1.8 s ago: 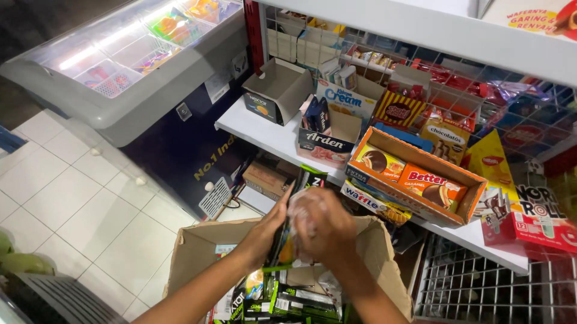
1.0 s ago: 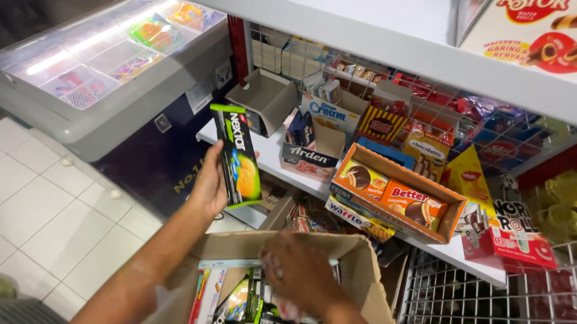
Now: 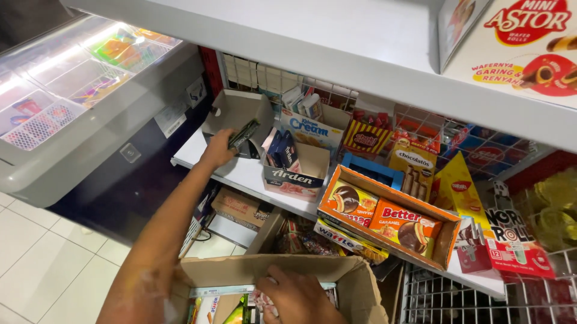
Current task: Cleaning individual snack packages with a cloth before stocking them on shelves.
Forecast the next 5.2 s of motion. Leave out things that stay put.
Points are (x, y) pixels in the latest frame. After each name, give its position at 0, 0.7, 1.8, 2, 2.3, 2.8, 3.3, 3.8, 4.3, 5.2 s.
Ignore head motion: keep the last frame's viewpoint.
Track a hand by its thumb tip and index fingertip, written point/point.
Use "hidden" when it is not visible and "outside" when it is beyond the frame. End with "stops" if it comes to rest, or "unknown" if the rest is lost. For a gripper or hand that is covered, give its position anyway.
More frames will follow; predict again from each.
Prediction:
red and white checked cloth: (267, 301) (265, 303) (268, 298) (268, 298) (285, 294) outside outside (360, 286) (331, 290) (359, 268)
black and green Nextar snack pack: (242, 137) (228, 132) (247, 140) (241, 138) (240, 146) stops
black and green Nextar snack pack: hidden hidden hidden hidden hidden hidden hidden (264, 307) (302, 249) (303, 263)
open gray Nextar display box: (238, 124) (242, 143) stops
left hand: (237, 151)/(236, 131) (232, 130)/(226, 131) (248, 163)/(250, 157) (248, 161)/(241, 153) (253, 148)/(248, 142) outside/(258, 320) (254, 320)/(260, 318) (249, 312)/(266, 291) (270, 260)/(294, 247) (265, 269)/(286, 241)
right hand: (269, 313)/(261, 286) (269, 313)/(262, 290) (274, 312)/(267, 292) (276, 312)/(267, 289) (288, 305)/(283, 287) (310, 312)/(316, 300) outside/(303, 306) (353, 280)/(361, 267) (326, 292)/(337, 278) (358, 258)/(364, 248)

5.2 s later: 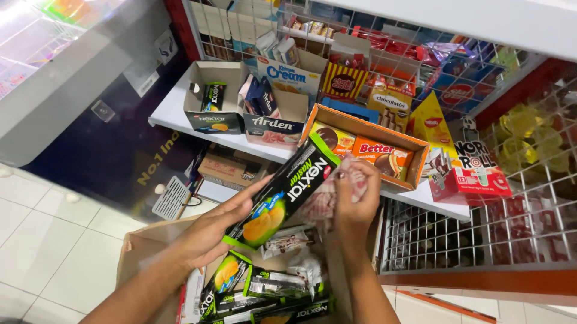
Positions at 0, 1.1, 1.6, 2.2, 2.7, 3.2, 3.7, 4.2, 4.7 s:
red and white checked cloth: (335, 191) (269, 234) (290, 259) (318, 198) (319, 204) (317, 215) (295, 236) (265, 267) (302, 240)
black and green Nextar snack pack: (284, 193) (272, 189) (269, 189) (276, 224) (275, 225) (278, 208) (267, 225) (253, 194) (298, 181)
left hand: (248, 200)/(268, 178) (257, 198)/(268, 183) (238, 188)/(239, 161) (272, 224)/(285, 205) (268, 221)/(280, 202) (257, 206)/(274, 191) (259, 215)/(280, 203) (234, 200)/(246, 173) (259, 215)/(252, 174)
right hand: (334, 182)/(339, 173) (268, 226)/(272, 211) (271, 235)/(280, 216) (310, 191)/(318, 182) (308, 199)/(318, 187) (309, 203)/(319, 189) (289, 224)/(300, 207) (261, 254)/(262, 238) (279, 225)/(289, 206)

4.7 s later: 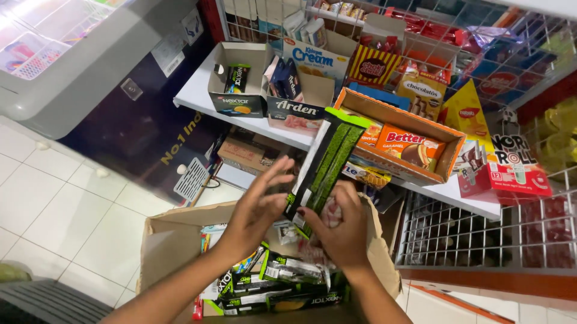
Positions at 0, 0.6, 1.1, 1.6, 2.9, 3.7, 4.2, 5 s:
red and white checked cloth: (325, 229) (345, 192) (357, 201) (301, 262) (304, 262) (293, 243) (340, 227) (290, 243)
black and green Nextar snack pack: (325, 169) (313, 197) (306, 202) (273, 160) (247, 165) (292, 189) (313, 202) (288, 186)
left hand: (285, 201)/(279, 159) (296, 213)/(310, 184) (282, 217)/(302, 189) (264, 195)/(249, 155) (243, 176)/(240, 156) (278, 211)/(286, 186) (295, 214)/(304, 186) (274, 198)/(292, 174)
right hand: (303, 213)/(313, 194) (334, 192)/(345, 181) (355, 189)/(366, 178) (303, 231)/(303, 217) (304, 225)/(300, 221) (288, 240)/(288, 225) (344, 218)/(358, 195) (285, 250)/(291, 235)

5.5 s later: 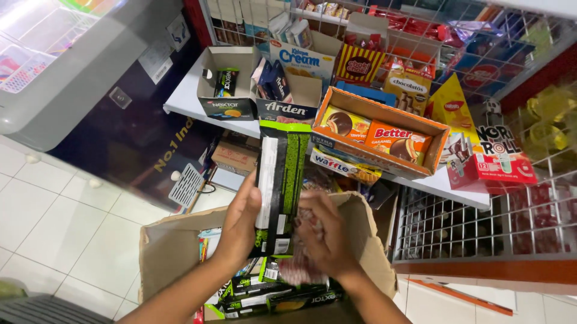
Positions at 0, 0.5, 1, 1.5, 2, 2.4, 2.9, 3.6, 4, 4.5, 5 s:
red and white checked cloth: (305, 252) (298, 244) (304, 221) (289, 224) (280, 226) (282, 225) (306, 204) (330, 272) (330, 264) (434, 200) (274, 218)
black and green Nextar snack pack: (279, 189) (297, 194) (291, 203) (224, 61) (241, 86) (250, 82) stops
black and green Nextar snack pack: (272, 271) (272, 271) (272, 271) (272, 271) (272, 271) (272, 271) (272, 271) (272, 271) (350, 272) (339, 302) (298, 215)
left hand: (262, 195)/(273, 173) (281, 204)/(286, 171) (277, 212)/(290, 184) (223, 67)/(214, 58) (245, 86)/(234, 78) (243, 93)/(241, 90) (239, 79)/(240, 71) (279, 279)/(290, 265) (273, 278)/(287, 245) (258, 240)/(285, 226) (250, 189)/(279, 184)
right hand: (305, 220)/(306, 202) (280, 256)/(292, 230) (296, 224)/(298, 209) unknown

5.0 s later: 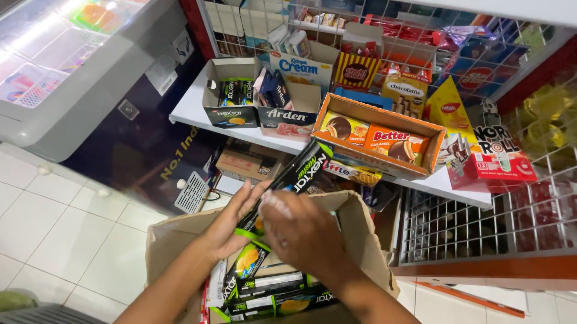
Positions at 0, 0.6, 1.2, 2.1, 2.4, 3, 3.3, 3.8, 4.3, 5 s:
red and white checked cloth: (273, 212) (266, 221) (266, 229) (342, 187) (266, 231) (263, 231) (350, 183) (324, 217) (310, 226) (283, 232)
black and green Nextar snack pack: (288, 189) (286, 178) (285, 184) (292, 218) (285, 186) (270, 190) (278, 215) (265, 219) (276, 199) (282, 200)
left hand: (251, 186)/(278, 182) (255, 190)/(275, 171) (259, 191)/(281, 175) (277, 215)/(298, 197) (261, 195)/(281, 177) (249, 199)/(265, 177) (252, 219)/(278, 200) (235, 207)/(264, 201) (253, 199)/(272, 182) (263, 216)/(272, 194)
right hand: (268, 225)/(266, 208) (263, 234)/(259, 218) (270, 236)/(261, 222) (327, 184)/(334, 171) (272, 244)/(258, 228) (266, 239)/(258, 226) (341, 176)/(345, 164) (320, 197)/(321, 193) (294, 237)/(299, 238) (275, 239)/(268, 226)

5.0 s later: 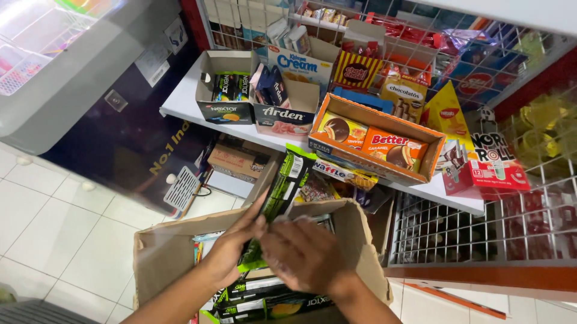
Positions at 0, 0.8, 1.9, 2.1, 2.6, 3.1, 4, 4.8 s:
red and white checked cloth: (281, 241) (287, 237) (298, 277) (313, 224) (336, 211) (335, 219) (271, 250) (314, 224)
black and green Nextar snack pack: (279, 202) (282, 205) (267, 189) (258, 180) (296, 230) (298, 229) (281, 198) (290, 229)
left hand: (260, 221)/(270, 197) (256, 212)/(283, 198) (257, 217)/(259, 182) (254, 208)/(248, 173) (283, 242)/(296, 212) (282, 233)/(297, 207) (260, 221)/(272, 189) (273, 234)/(287, 205)
right hand: (273, 247)/(266, 236) (275, 256)/(265, 246) (286, 247)/(289, 233) (302, 224)/(314, 202) (326, 207)/(335, 193) (317, 216)/(330, 201) (271, 266)/(268, 248) (300, 232)/(302, 214)

